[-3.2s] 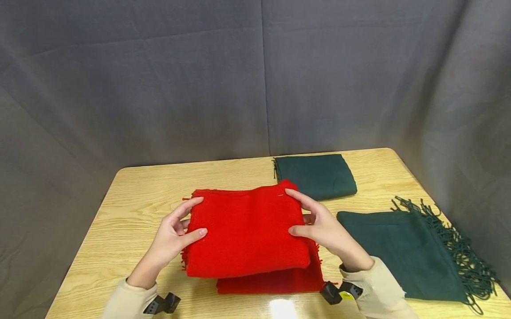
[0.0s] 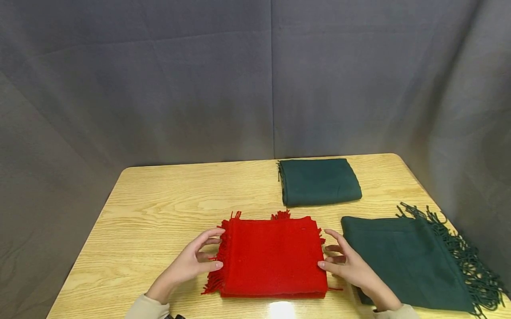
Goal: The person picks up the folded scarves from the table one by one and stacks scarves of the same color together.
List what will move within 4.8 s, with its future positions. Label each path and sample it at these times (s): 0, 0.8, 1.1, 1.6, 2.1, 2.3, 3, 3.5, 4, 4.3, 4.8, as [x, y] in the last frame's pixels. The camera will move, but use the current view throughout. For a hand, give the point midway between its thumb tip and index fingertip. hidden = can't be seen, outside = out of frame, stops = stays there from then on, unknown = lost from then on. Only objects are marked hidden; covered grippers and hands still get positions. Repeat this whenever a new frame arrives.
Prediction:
folded red fringed scarf: [273, 256] [273, 256] [273, 256] [273, 256] [272, 255] [272, 255] [270, 254] [267, 250] [264, 246] [262, 244] [259, 239]
folded red fringed scarf: [273, 294] [273, 294] [273, 294] [273, 293] [273, 292] [273, 292] [272, 294] [268, 292] [265, 287] [264, 285] [261, 280]
left hand: [227, 241] [238, 242] [240, 240] [240, 239] [241, 240] [241, 240] [238, 238] [235, 234] [230, 230] [229, 228] [226, 224]
right hand: [318, 241] [308, 245] [305, 244] [302, 244] [301, 242] [301, 242] [300, 241] [298, 237] [296, 233] [295, 231] [292, 227]

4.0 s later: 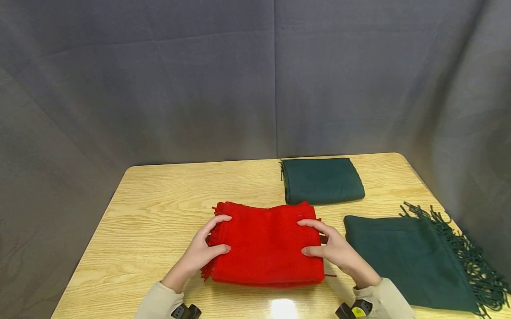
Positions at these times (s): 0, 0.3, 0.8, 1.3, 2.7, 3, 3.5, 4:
folded red fringed scarf: [267, 245] [265, 242] [262, 238] [257, 231] [250, 204] [249, 198] [246, 190] [245, 184]
folded red fringed scarf: [268, 284] [267, 283] [264, 278] [258, 270] [251, 241] [250, 235] [247, 225] [246, 217]
left hand: [233, 228] [232, 227] [229, 223] [223, 216] [218, 191] [217, 186] [217, 178] [217, 173]
right hand: [299, 232] [298, 230] [295, 225] [289, 218] [283, 194] [282, 188] [278, 180] [275, 173]

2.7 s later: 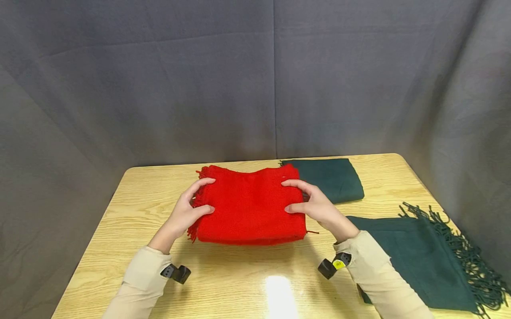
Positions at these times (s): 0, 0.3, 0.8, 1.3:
folded red fringed scarf: [250, 205] [249, 199] [246, 191] [245, 185]
folded red fringed scarf: [251, 242] [250, 236] [247, 226] [245, 218]
left hand: [218, 192] [217, 187] [217, 179] [217, 174]
right hand: [283, 194] [282, 189] [278, 181] [275, 173]

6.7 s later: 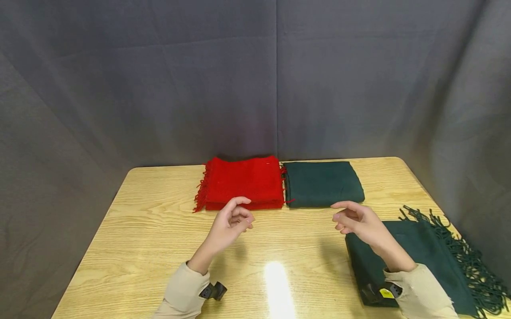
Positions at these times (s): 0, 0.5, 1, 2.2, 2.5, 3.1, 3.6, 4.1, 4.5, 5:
left hand: [253, 208] [278, 211] [310, 216] [345, 237] [353, 241] [363, 249] [368, 252] [364, 253] [365, 248] [364, 244]
right hand: [329, 209] [356, 211] [381, 215] [428, 232] [429, 235] [419, 232] [414, 235] [415, 239] [419, 238] [421, 236]

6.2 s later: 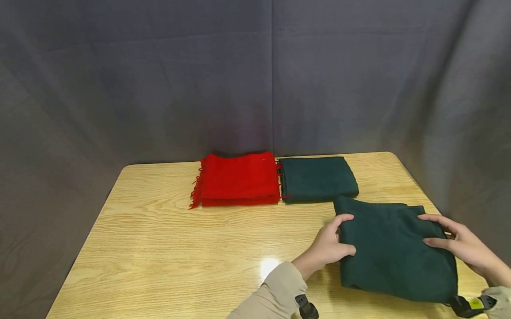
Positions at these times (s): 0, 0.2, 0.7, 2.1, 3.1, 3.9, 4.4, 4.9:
dark green scarf with long fringe: [393, 250] [391, 248] [387, 245] [365, 239] [348, 235] [328, 235] [314, 236] [303, 240]
left hand: [350, 230] [347, 228] [342, 226] [319, 220] [300, 217] [280, 219] [268, 221] [259, 226]
right hand: [409, 223] [407, 222] [406, 219] [389, 212] [373, 209] [355, 208] [341, 208] [328, 210]

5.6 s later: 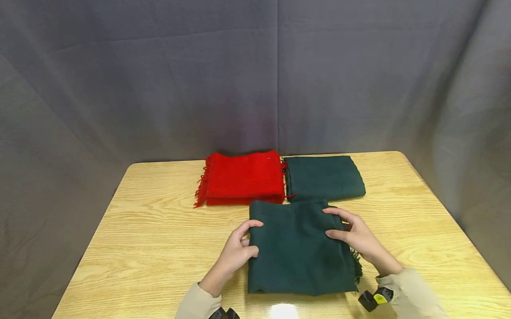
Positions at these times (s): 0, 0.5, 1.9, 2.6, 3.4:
left hand: [261, 233] [259, 239] [265, 199] [279, 180] [289, 167]
right hand: [321, 218] [324, 220] [342, 203] [349, 189] [354, 178]

